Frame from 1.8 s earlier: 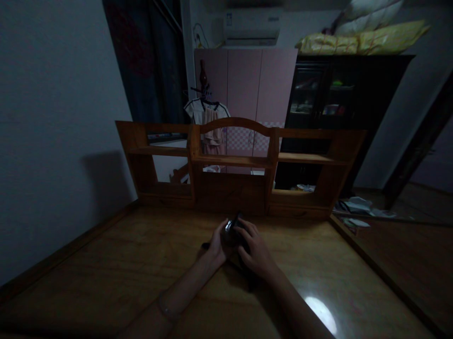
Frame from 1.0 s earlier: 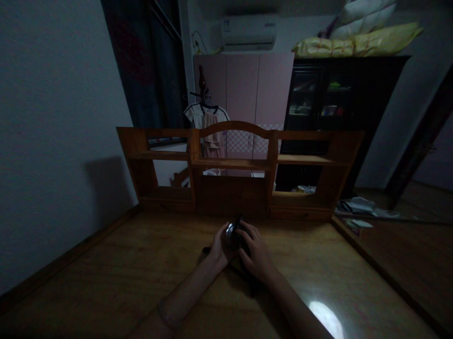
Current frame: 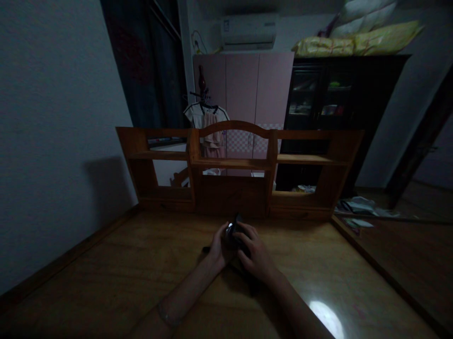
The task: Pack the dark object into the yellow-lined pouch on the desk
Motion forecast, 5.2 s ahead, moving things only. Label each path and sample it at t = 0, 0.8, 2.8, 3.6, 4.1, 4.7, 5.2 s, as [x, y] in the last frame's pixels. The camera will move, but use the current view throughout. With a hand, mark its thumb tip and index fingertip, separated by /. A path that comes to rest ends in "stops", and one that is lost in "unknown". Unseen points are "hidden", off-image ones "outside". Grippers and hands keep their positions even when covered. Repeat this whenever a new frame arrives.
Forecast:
right hand: [242, 251]/[233, 236] [241, 245]/[235, 231] [242, 251]/[235, 232] [243, 247]/[237, 234] [242, 251]/[234, 238] [243, 251]/[234, 231] [252, 251]/[241, 228]

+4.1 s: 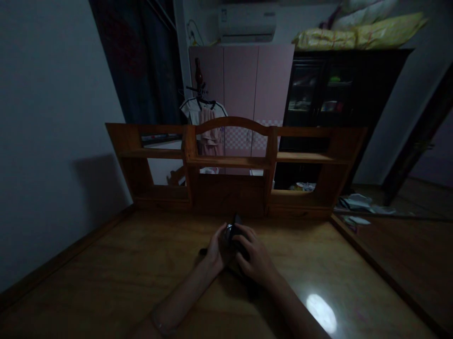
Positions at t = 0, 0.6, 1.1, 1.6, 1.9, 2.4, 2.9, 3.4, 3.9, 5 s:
yellow and dark gray cloth: [241, 258] [239, 254] [241, 253] [240, 243] [237, 238] [237, 238] [241, 246] [244, 256] stops
right hand: [240, 254]/[232, 240] [241, 253]/[232, 233] [251, 253]/[239, 229] [241, 261]/[227, 230] [240, 266]/[226, 234] [238, 263]/[225, 237] [241, 251]/[232, 237] [242, 244]/[240, 223] [241, 243]/[234, 227] [249, 239]/[238, 239]

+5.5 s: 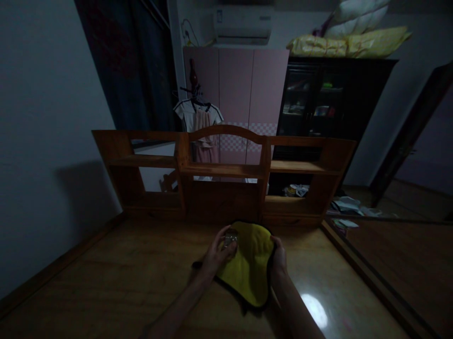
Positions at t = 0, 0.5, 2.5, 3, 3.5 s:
small shiny glass cup: [228, 244] [227, 245] hidden hidden [247, 250]
yellow and dark gray cloth: [248, 265] hidden [245, 259] [250, 279] [290, 313]

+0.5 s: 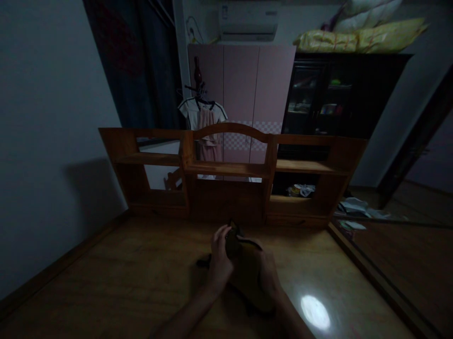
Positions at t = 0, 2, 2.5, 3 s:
small shiny glass cup: [231, 245] hidden hidden [251, 250]
yellow and dark gray cloth: hidden [250, 259] [255, 280] [296, 316]

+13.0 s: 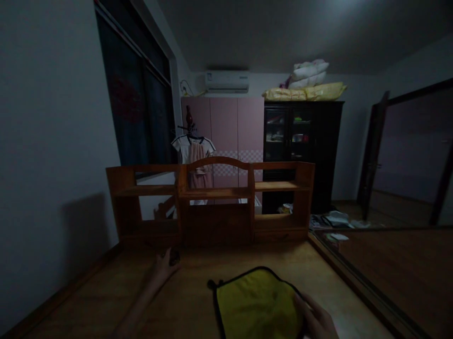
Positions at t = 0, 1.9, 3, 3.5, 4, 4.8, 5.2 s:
small shiny glass cup: [173, 258] hidden [237, 269] [236, 268] [236, 268] [232, 265] [238, 270]
yellow and dark gray cloth: [257, 306] [241, 260] [248, 286] [246, 285] [247, 286] [249, 288] [251, 289]
right hand: [297, 295]/[287, 291] [243, 273]/[235, 268] [247, 276]/[236, 276] [246, 279]/[234, 273] [248, 278]/[235, 275] [248, 265]/[240, 258] [247, 263]/[247, 252]

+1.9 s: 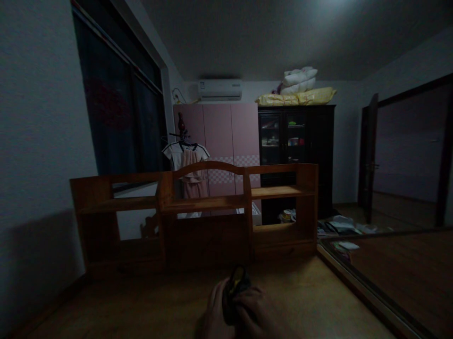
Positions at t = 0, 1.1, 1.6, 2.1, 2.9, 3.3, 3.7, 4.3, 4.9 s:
small shiny glass cup: hidden [234, 304] [233, 303] [233, 303] [228, 298] [235, 308] [237, 310] stops
yellow and dark gray cloth: [239, 292] [249, 334] [247, 328] [248, 332] [250, 334] [253, 338] [254, 337] [238, 303] [243, 285]
right hand: [242, 312]/[231, 305] [246, 316]/[232, 317] [246, 319]/[230, 311] [248, 317]/[231, 314] [248, 298]/[237, 289] [246, 296]/[246, 280] [247, 298]/[241, 284] [251, 316]/[244, 274] [246, 302]/[255, 260]

